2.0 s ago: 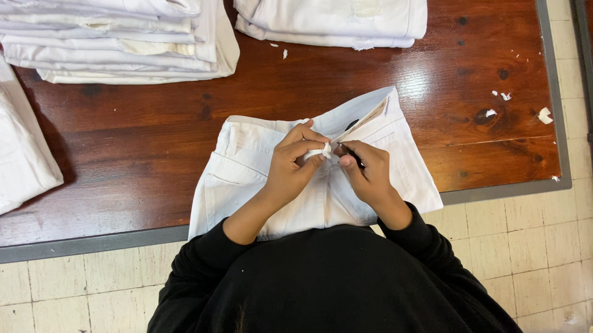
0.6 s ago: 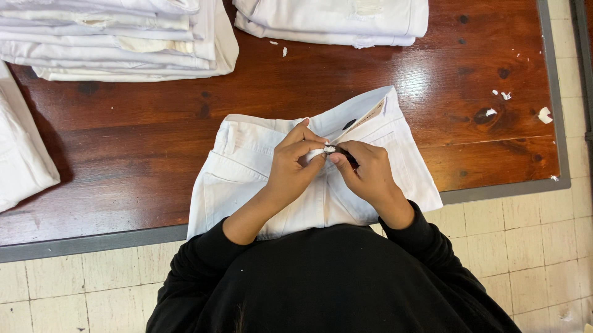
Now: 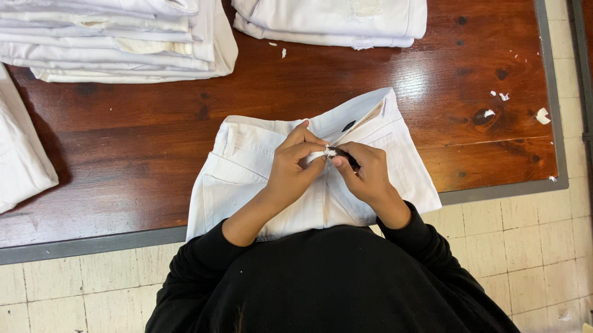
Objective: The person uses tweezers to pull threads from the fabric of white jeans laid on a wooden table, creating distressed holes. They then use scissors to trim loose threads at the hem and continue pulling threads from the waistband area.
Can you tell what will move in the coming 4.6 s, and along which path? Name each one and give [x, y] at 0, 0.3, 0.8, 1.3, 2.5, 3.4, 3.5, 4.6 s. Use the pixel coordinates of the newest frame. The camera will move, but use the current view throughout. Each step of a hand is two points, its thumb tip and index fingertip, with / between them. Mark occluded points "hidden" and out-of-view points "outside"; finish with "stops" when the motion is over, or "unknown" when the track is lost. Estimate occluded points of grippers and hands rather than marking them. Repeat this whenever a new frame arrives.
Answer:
white jeans: [317, 186] [317, 186] [317, 186] [317, 186] [310, 171] [316, 167] [316, 167] [323, 171]
blue-handled thread snips: [347, 156] [346, 156] [345, 157] [362, 151] [427, 106] [435, 158] [435, 157] [411, 116]
left hand: [326, 154]/[328, 154] [324, 153]/[326, 151] [327, 153]/[328, 151] [327, 153]/[327, 151] [284, 112]/[288, 108] [263, 107]/[266, 114] [269, 110]/[270, 116] [383, 100]/[394, 82]
right hand: [332, 153]/[335, 155] [333, 153]/[336, 153] [332, 154]/[335, 155] [365, 148]/[356, 150] [414, 111]/[417, 106] [426, 161]/[431, 155] [427, 161]/[431, 156] [400, 106]/[404, 108]

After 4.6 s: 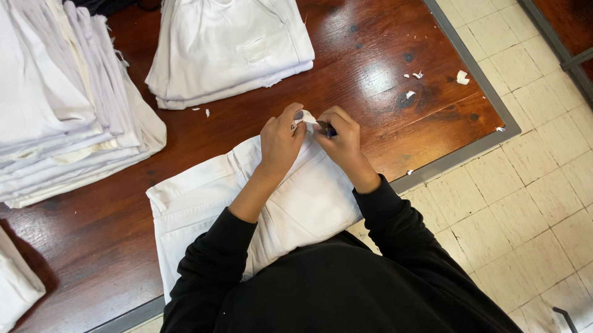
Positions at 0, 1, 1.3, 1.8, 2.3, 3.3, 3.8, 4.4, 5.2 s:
blue-handled thread snips: [327, 129] [325, 127] [327, 129] [326, 130] [327, 128] [331, 131] [333, 132] [338, 132] [339, 132]
left hand: [301, 123]/[300, 106] [310, 123]/[313, 123] [312, 126]/[316, 127] [310, 126]/[313, 130] [309, 119]/[313, 130] [313, 129]/[315, 132] [314, 129]/[315, 132] [317, 132]/[317, 135] [319, 134]/[318, 136]
right hand: [315, 123]/[318, 125] [314, 129]/[318, 123] [313, 127]/[320, 130] [324, 117]/[330, 141] [310, 126]/[321, 130] [313, 123]/[326, 141] [318, 125]/[327, 141] [319, 121]/[333, 141] [322, 125]/[320, 128]

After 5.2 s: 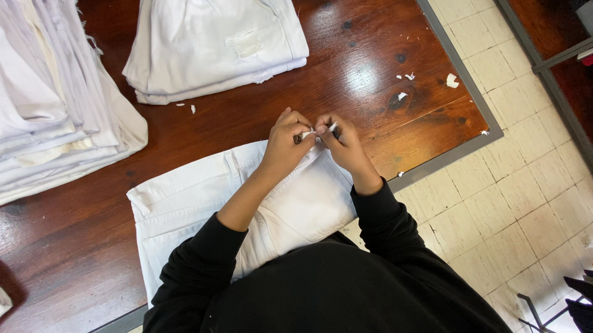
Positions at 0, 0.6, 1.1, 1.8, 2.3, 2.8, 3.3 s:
white jeans: [257, 205] [256, 206] [256, 206] [256, 206] [257, 205] [239, 212] [236, 230]
blue-handled thread snips: [335, 134] [328, 133] [336, 130] [328, 133] [351, 116] [318, 126] [338, 118]
left hand: [314, 135]/[313, 137] [312, 135]/[311, 139] [313, 134]/[311, 139] [312, 134]/[310, 138] [286, 128]/[292, 127] [272, 216]/[277, 213] [295, 222]/[289, 221]
right hand: [318, 126]/[315, 129] [314, 133]/[318, 144] [325, 123]/[328, 139] [313, 129]/[317, 141] [328, 115]/[333, 113] [309, 140]/[303, 139] [329, 109]/[332, 97]

